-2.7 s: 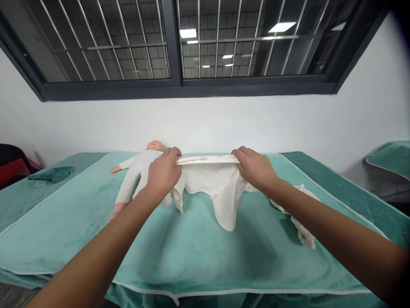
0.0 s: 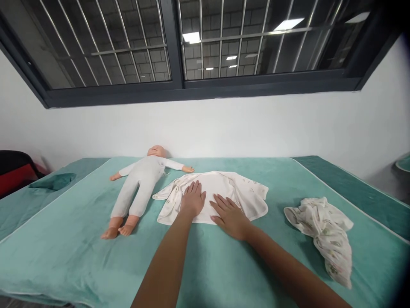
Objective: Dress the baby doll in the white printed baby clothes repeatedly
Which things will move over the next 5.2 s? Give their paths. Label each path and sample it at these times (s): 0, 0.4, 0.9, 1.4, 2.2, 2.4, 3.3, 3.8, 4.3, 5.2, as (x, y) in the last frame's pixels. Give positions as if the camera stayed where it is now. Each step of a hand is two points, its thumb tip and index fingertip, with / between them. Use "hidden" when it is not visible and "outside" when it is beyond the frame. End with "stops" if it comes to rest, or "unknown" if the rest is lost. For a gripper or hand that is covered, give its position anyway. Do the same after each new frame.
white printed baby shirt: (215, 192) (214, 196) (177, 203) (177, 203) (177, 203) (177, 203) (194, 205) (188, 203) (195, 191) (190, 199)
baby doll: (147, 175) (147, 175) (147, 175) (149, 181) (210, 192) (215, 194) (220, 198) (222, 195) (222, 194) (216, 193)
left hand: (204, 192)/(201, 183) (204, 192)/(201, 184) (155, 182)/(155, 174) (134, 175)/(142, 182) (202, 194)/(202, 188) (202, 193)/(204, 190) (183, 190)/(182, 186) (174, 173)/(173, 177) (189, 178)/(191, 177) (200, 178)/(199, 184)
right hand: (213, 217)/(210, 202) (221, 236)/(217, 218) (178, 187)/(179, 180) (149, 157)/(154, 158) unknown

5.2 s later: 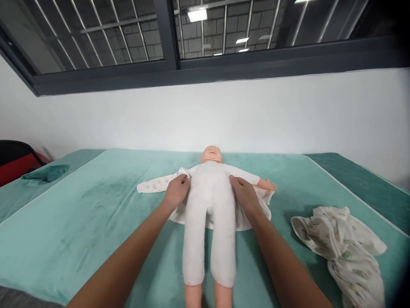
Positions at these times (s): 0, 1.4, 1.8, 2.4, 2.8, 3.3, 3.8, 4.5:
white printed baby shirt: (179, 201) (184, 189) (182, 186) (183, 181) (186, 190) (185, 192) (227, 209) (228, 201)
baby doll: (210, 195) (201, 199) (198, 196) (199, 196) (203, 198) (202, 198) (205, 195) (198, 199)
left hand: (192, 178)/(191, 184) (153, 192)/(155, 180) (156, 193)/(158, 181) (172, 199)/(182, 189) (177, 219)/(183, 209) (165, 210)/(170, 208) (215, 164)/(216, 164) (218, 168)/(224, 162)
right hand: (232, 176)/(227, 183) (210, 181)/(214, 178) (210, 180)/(213, 176) (212, 178)/(216, 175) (212, 179)/(214, 174) (212, 178)/(216, 175) (221, 177)/(220, 183) (247, 181)/(250, 185)

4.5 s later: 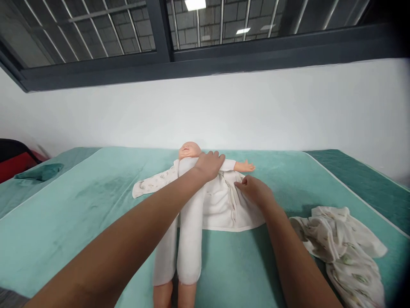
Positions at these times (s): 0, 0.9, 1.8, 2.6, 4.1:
white printed baby shirt: (223, 201) (229, 196) (206, 179) (197, 187) (191, 191)
baby doll: (191, 201) (187, 204) (189, 199) (182, 207) (182, 207)
left hand: (214, 167)/(220, 161) (210, 171)/(216, 167) (205, 160)/(209, 160) (199, 169)/(202, 162) (145, 192)/(150, 181)
right hand: (243, 181)/(246, 184) (254, 167)/(260, 172) (202, 202)/(200, 191) (194, 220)/(191, 223) (221, 189)/(222, 192)

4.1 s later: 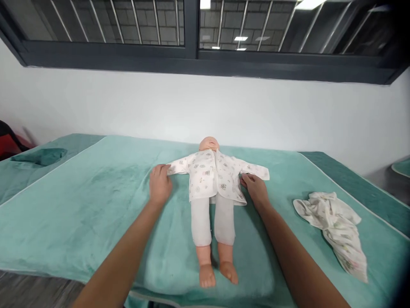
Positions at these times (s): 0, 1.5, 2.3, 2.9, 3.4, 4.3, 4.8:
white printed baby shirt: (215, 175) (220, 160) stops
white printed baby pants: (333, 225) (333, 225) (231, 173) (205, 187) (216, 173) (206, 187) (206, 193)
left hand: (169, 176)/(173, 167) (198, 187)/(197, 188) (249, 234)/(233, 176) (204, 139)/(199, 162) (246, 190)/(237, 166) (258, 152)/(236, 147) (241, 168)/(236, 163)
right hand: (241, 175)/(239, 179) (290, 212)/(289, 200) (255, 168)/(241, 159) (222, 183)/(215, 172) (239, 127)/(224, 96) (272, 101)/(260, 134) (256, 138)/(229, 153)

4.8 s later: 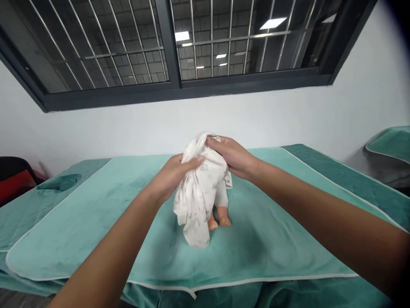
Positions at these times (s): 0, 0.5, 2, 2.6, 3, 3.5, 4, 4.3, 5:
baby doll: (220, 204) (220, 204) (220, 204) (220, 204) (220, 204) (213, 170) (209, 162) stops
white printed baby pants: (199, 188) (200, 197) (213, 199) (221, 232) (224, 225) (213, 198) (207, 190) (207, 185) (202, 190)
left hand: (203, 159)/(206, 158) (200, 164)/(204, 161) (214, 188)/(217, 179) (222, 213)/(222, 212) (231, 204)/(232, 201) (215, 178)/(216, 177) (203, 170)/(202, 173) (203, 172)/(202, 173) (197, 175)/(195, 176)
right hand: (204, 142)/(197, 152) (202, 167)/(196, 170) (224, 164)/(213, 163) (232, 215)/(229, 211) (238, 203)/(234, 199) (232, 178)/(231, 181) (205, 179)/(207, 180) (205, 173)/(208, 175) (204, 191)/(201, 185)

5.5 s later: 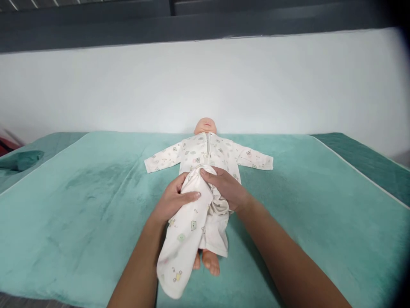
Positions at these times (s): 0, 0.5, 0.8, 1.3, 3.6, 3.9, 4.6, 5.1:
baby doll: (208, 163) (208, 163) (208, 163) (208, 163) (208, 163) (208, 163) (214, 177) (216, 181)
white printed baby pants: (194, 218) (192, 222) (201, 219) (194, 218) (192, 238) (191, 231) (192, 221) (190, 222)
left hand: (199, 193)/(197, 180) (188, 179)/(189, 180) (199, 201)/(197, 184) (185, 181)/(185, 179) (171, 211)/(171, 212) (171, 189)/(172, 199) (164, 206)/(167, 213) (170, 217)/(170, 221)
right hand: (202, 170)/(193, 174) (199, 218)/(191, 205) (197, 188)/(193, 179) (196, 222)/(181, 198) (190, 233)/(189, 220) (193, 229)/(195, 221) (194, 203)/(188, 202) (195, 205)/(189, 201)

